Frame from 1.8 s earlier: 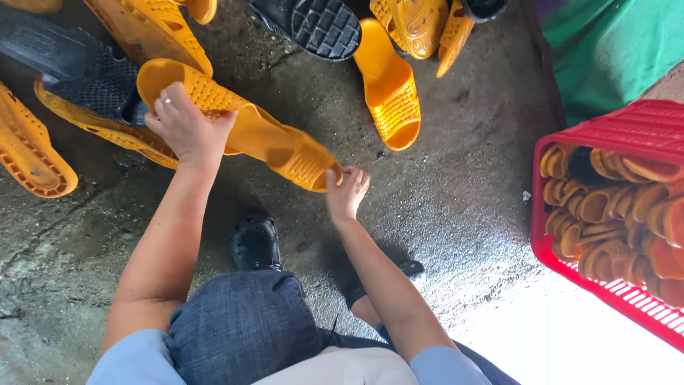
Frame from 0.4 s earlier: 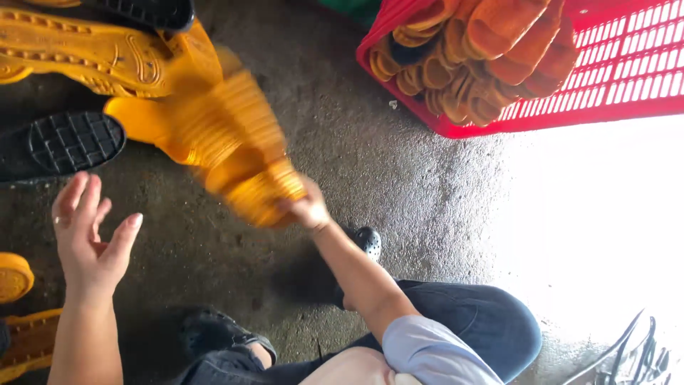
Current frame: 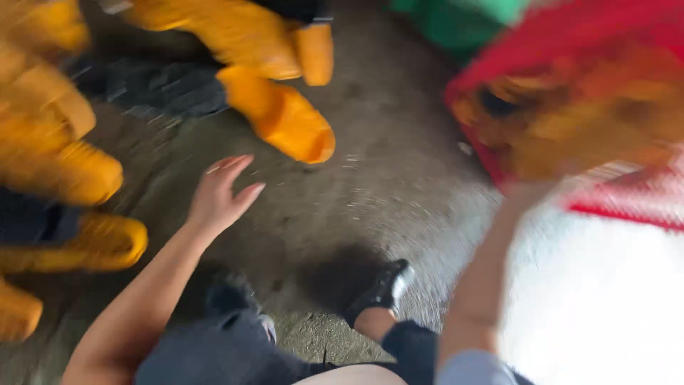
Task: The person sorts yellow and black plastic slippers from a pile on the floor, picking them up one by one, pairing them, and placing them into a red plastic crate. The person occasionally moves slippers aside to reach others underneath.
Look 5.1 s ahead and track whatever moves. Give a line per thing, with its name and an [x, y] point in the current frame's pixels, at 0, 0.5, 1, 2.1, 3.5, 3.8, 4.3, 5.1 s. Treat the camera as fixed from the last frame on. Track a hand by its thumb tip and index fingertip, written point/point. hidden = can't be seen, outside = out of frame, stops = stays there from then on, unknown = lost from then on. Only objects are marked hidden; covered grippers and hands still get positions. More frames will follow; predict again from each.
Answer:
yellow slide slipper: [59, 160] [59, 160] [8, 135] [240, 201] [554, 192] outside hidden hidden
yellow perforated slipper: hidden [15, 101] [15, 101] outside [644, 230] outside hidden hidden
left hand: [262, 185]/[250, 157] [93, 204]/[19, 208] [85, 169]/[17, 166] [121, 98]/[92, 46] [522, 241]/[548, 222] [662, 145]/outside [170, 160]/[147, 135] outside
right hand: [583, 176]/[581, 163] [446, 112]/[444, 101] [253, 190]/[252, 177] [274, 215]/[273, 178] [583, 223]/[592, 204] [602, 217]/[643, 204] [422, 178]/[426, 145] [225, 133]/[225, 72]

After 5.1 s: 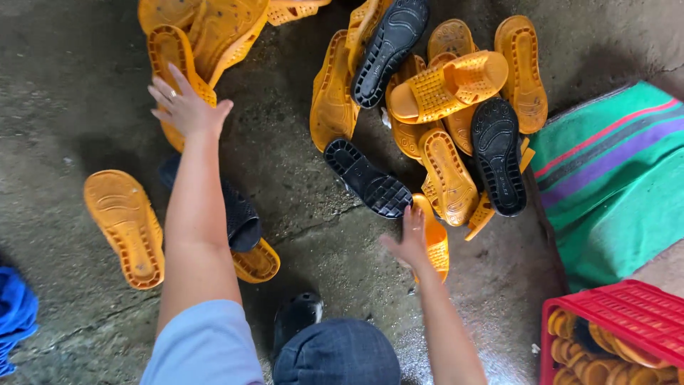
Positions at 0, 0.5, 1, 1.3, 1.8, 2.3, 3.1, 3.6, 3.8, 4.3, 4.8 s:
small bright yellow slipper: [433, 237] [433, 237] [433, 237] [433, 237] [433, 237] [421, 245] [462, 283] stops
yellow slide slipper: [176, 80] [163, 65] [303, 244] [335, 216] [348, 286] [348, 280] [369, 282] [382, 283] [373, 292] [384, 298] [384, 298]
yellow woven slipper: hidden hidden [381, 227] [386, 237] [382, 272] [377, 317] stops
yellow perforated slipper: [447, 86] [447, 86] [447, 86] [437, 94] [422, 107] [407, 120] [403, 283] [378, 286] stops
yellow perforated slipper: [448, 176] [448, 176] [448, 176] [448, 176] [448, 176] [448, 176] [448, 176] [448, 176] [440, 178] [430, 221] [414, 227]
yellow perforated slipper: [409, 123] [409, 123] [409, 123] [409, 123] [409, 123] [409, 123] [409, 123] [400, 122] [399, 123] [384, 175] [390, 168]
scuffed yellow slipper: hidden hidden hidden hidden hidden hidden hidden hidden hidden [346, 266] [306, 257]
left hand: [230, 105]/[167, 66] [191, 84]/[155, 43] [323, 237]/[339, 210] [302, 258]/[325, 209] [333, 296]/[336, 277] [407, 126]/[400, 109] [336, 295]/[358, 269] [402, 127]/[391, 132] [397, 130]/[397, 131] [357, 173]/[371, 168] [308, 228]/[303, 214]
right hand: [380, 242]/[412, 206] [383, 248]/[412, 207] [411, 208]/[422, 194] [437, 239]/[442, 239] [395, 254]/[399, 247] [420, 272]/[442, 259] [427, 273]/[435, 250] [380, 291]/[395, 266] [381, 296]/[392, 280] [411, 241]/[433, 223] [430, 232]/[450, 216]

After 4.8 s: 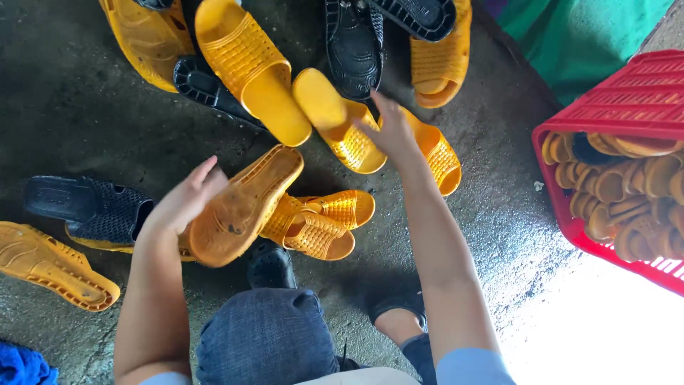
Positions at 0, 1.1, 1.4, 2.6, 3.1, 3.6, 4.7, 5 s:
yellow slide slipper: [337, 209] [337, 209] [337, 209] [337, 209] [363, 228] [397, 242] hidden hidden
yellow woven slipper: [321, 236] [321, 236] [321, 236] [302, 236] [343, 249] [388, 263] hidden hidden
yellow perforated slipper: [280, 219] [280, 219] [280, 219] [245, 205] [273, 238] [332, 230] hidden hidden
yellow perforated slipper: [338, 120] [328, 155] [336, 157] outside hidden hidden hidden hidden
yellow perforated slipper: [252, 71] [252, 71] [252, 71] outside hidden hidden hidden hidden
scuffed yellow slipper: [246, 205] [177, 54] [184, 36] outside stops
left hand: [219, 178]/[215, 165] [243, 65]/[235, 40] [270, 92]/[257, 37] [275, 217]/[305, 163] [321, 240]/[314, 211] [347, 244]/[364, 216] unknown
right hand: [358, 117]/[373, 86] [352, 160]/[352, 149] [362, 158]/[358, 146] outside [540, 283]/[548, 269] [384, 254]/[389, 232] outside [670, 219]/outside

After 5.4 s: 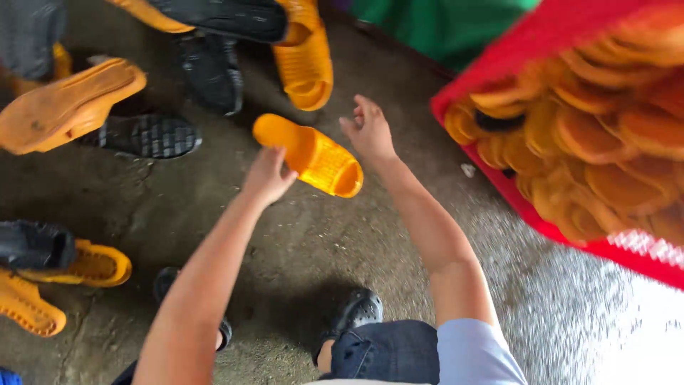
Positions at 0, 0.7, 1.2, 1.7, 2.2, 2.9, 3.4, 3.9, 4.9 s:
yellow woven slipper: [302, 53] [265, 49] [411, 129] outside hidden hidden hidden hidden hidden
black slide slipper: [224, 16] [224, 16] [224, 16] [273, 133] [248, 143] [282, 128] [289, 130] [303, 129] [254, 106]
yellow perforated slipper: hidden hidden hidden hidden [104, 9] outside outside outside [196, 155]
left hand: [294, 171]/[279, 145] [243, 115]/[208, 64] [324, 147]/[307, 105] [328, 167]/[322, 131] [175, 135]/[145, 102] [194, 18]/outside [75, 26]/[70, 10] outside [116, 202]/[126, 192]
right hand: [341, 123]/[353, 99] [279, 90]/[309, 72] [427, 201]/[453, 173] [564, 165]/[605, 127] [401, 134]/[402, 111] [253, 119]/[265, 93] [252, 116]/[262, 89] [255, 112]/[263, 84] [243, 166]/[227, 111]

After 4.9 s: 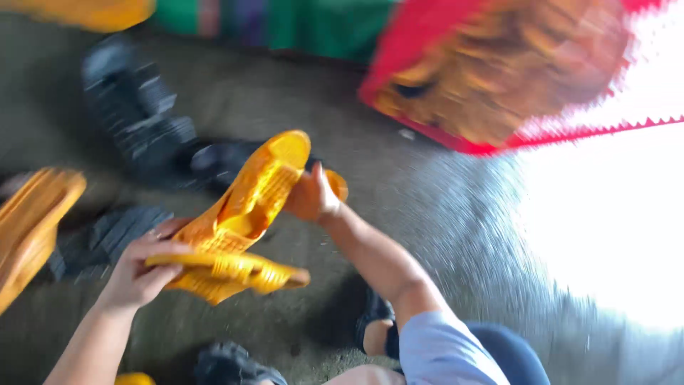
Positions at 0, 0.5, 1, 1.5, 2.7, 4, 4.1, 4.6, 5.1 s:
scuffed yellow slipper: [34, 230] [34, 230] [34, 230] [34, 230] [34, 230] [29, 181] [29, 183] [8, 206] [190, 210]
black slide slipper: [230, 163] [230, 163] [230, 163] [276, 162] [291, 165] [278, 137] stops
yellow perforated slipper: [248, 198] [428, 228] [571, 50] hidden hidden hidden hidden hidden hidden
small yellow woven slipper: [227, 273] [337, 252] [337, 192] [337, 192] [337, 192] [337, 192] [337, 192] [312, 151] [331, 176]
large yellow slipper: [85, 11] [85, 11] [85, 11] [85, 11] outside [534, 37] hidden hidden hidden
left hand: [178, 266]/[189, 251] [314, 232]/[328, 226] [298, 183]/[274, 170] [163, 81]/[147, 86] [170, 43]/[150, 21] [63, 163]/outside [60, 186]/outside [70, 201]/[51, 185] [190, 221]/[135, 195]
right hand: [323, 182]/[284, 145] [512, 252]/[505, 228] [619, 136]/[599, 128] [248, 139]/[261, 109] [257, 152]/[263, 127] [520, 89]/[528, 77] [541, 45]/[535, 38] [302, 137]/[301, 110] [332, 159]/[347, 159]

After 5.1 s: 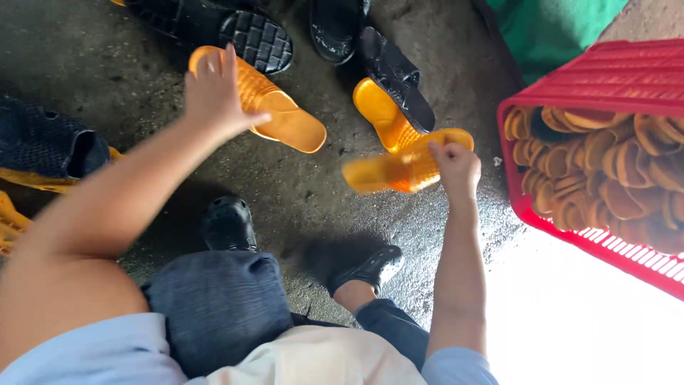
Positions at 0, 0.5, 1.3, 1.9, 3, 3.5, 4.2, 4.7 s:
small bright yellow slipper: [387, 118] [387, 118] [387, 118] [387, 118] [387, 118] [387, 118] [387, 118] [405, 137]
large yellow slipper: [82, 183] [82, 183] [88, 210] [175, 191] outside outside hidden hidden
scuffed yellow slipper: [260, 99] [279, 138] [268, 184] [241, 174] outside outside hidden hidden
small yellow woven slipper: [408, 163] [331, 165] [307, 199] [282, 208] outside outside hidden hidden
left hand: [264, 116]/[227, 50] [287, 169]/[257, 114] [90, 200]/[63, 216] [182, 187]/[162, 162] outside [643, 228]/outside [360, 94]/[384, 59] [42, 195]/outside
right hand: [424, 150]/[435, 159] [368, 162]/[360, 159] [327, 177]/[329, 166] [292, 214]/[298, 193] outside outside [504, 189]/[505, 181] [438, 143]/[452, 138]

